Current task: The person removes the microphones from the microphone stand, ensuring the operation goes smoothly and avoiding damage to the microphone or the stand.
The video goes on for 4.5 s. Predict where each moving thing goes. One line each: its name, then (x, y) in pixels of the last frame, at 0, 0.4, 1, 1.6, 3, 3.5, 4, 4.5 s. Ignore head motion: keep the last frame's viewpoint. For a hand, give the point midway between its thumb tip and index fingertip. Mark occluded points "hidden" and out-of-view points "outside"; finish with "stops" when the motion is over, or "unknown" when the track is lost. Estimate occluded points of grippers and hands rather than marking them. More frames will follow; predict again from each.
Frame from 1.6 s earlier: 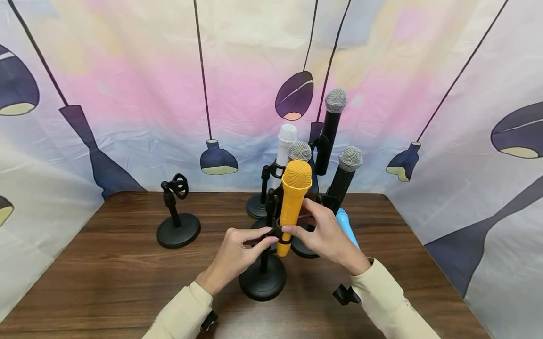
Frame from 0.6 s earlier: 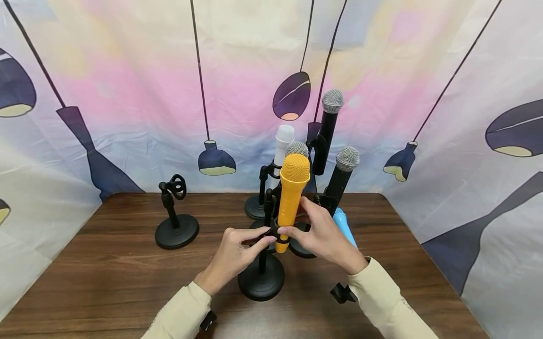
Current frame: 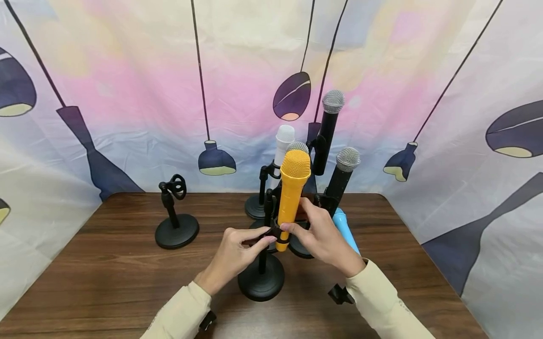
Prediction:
yellow microphone: (290, 198) (290, 195) (292, 189) (291, 182) (317, 163) (340, 172) (360, 180) (374, 189)
black microphone stand with round base: (262, 264) (262, 264) (263, 264) (262, 264) (262, 264) (255, 263) (238, 262) (219, 261)
left hand: (267, 236) (266, 235) (267, 236) (266, 236) (265, 236) (256, 236) (234, 236) (210, 234)
right hand: (276, 217) (276, 214) (278, 210) (278, 205) (302, 185) (327, 191) (349, 198) (364, 203)

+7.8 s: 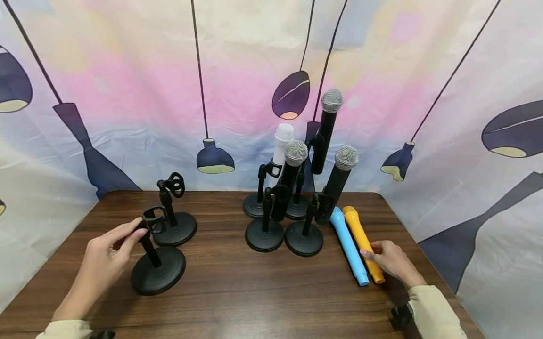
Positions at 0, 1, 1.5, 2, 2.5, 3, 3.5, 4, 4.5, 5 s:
black microphone with silver mesh head: (288, 179) (288, 179) (288, 179) (288, 179) (288, 178) (286, 178) (283, 180) (279, 185) (276, 190) (274, 194)
black microphone stand with round base: (266, 221) (266, 221) (266, 221) (266, 221) (266, 221) (265, 222) (263, 225) (258, 231) (256, 236) (253, 241)
left hand: (135, 225) (186, 224) (234, 226) (255, 200) (264, 194) (265, 196) (262, 200) (258, 206) (255, 211) (252, 216)
right hand: (360, 250) (347, 228) (308, 229) (281, 211) (281, 189) (277, 177) (271, 180) (267, 186) (264, 190) (261, 196)

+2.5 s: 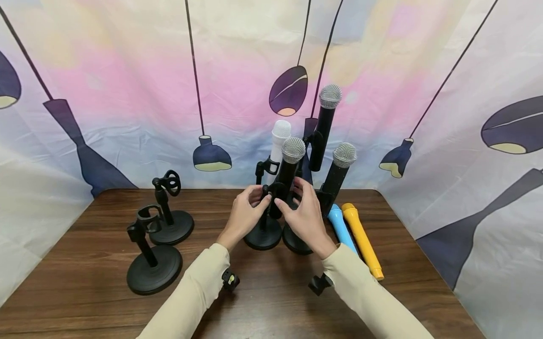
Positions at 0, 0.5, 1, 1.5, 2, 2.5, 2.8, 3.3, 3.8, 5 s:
black microphone with silver mesh head: (285, 176) (284, 176) (280, 178) (277, 183) (273, 188) (272, 193) (271, 195) (271, 195) (272, 196) (272, 190)
black microphone stand with round base: (263, 219) (263, 220) (260, 223) (256, 229) (253, 235) (250, 240) stops
left hand: (261, 192) (262, 194) (259, 198) (255, 204) (252, 209) (249, 215) (248, 217) (249, 210) stops
right hand: (279, 187) (275, 175) (269, 178) (265, 184) (261, 188) (258, 194) (257, 197) (260, 196) (262, 195) (263, 193)

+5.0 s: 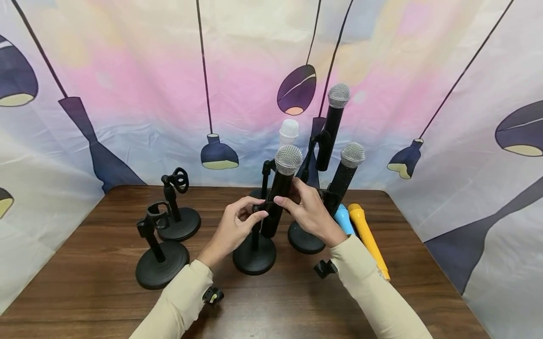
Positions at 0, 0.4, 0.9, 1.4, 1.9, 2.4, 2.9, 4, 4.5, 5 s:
black microphone with silver mesh head: (279, 189) (279, 188) (280, 188) (281, 185) (282, 183) (284, 180) (283, 176) (288, 170) stops

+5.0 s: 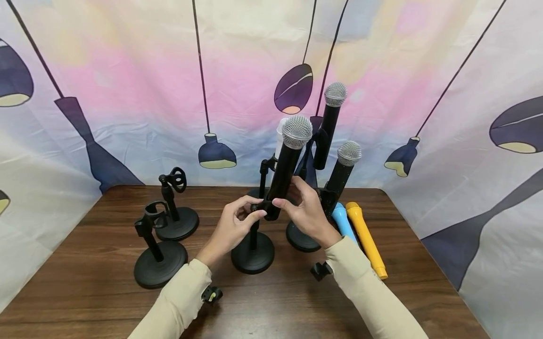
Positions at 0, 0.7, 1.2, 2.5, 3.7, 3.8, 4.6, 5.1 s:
black microphone with silver mesh head: (284, 167) (287, 159) (289, 152) (291, 140) (341, 151) (348, 153) (381, 168) (389, 185)
black microphone stand with round base: (253, 239) (253, 239) (253, 240) (253, 240) (253, 239) (252, 237) (240, 221) (235, 213)
left hand: (258, 208) (258, 207) (258, 208) (258, 208) (248, 217) (247, 215) (234, 199) (229, 195)
right hand: (270, 190) (273, 179) (275, 174) (280, 161) (331, 176) (338, 177) (370, 188) (380, 200)

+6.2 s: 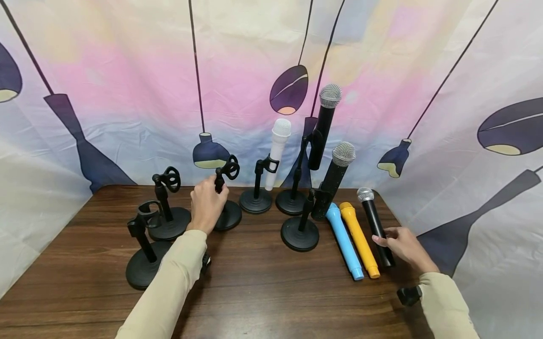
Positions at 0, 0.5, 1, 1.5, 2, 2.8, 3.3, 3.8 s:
black microphone with silver mesh head: (376, 226) (372, 234) stops
left hand: (215, 181) (214, 181) (214, 180) (212, 184) (226, 214) (245, 232) stops
right hand: (373, 234) (370, 240) (369, 241) (373, 234) (339, 234) (264, 185) (271, 160) (263, 153)

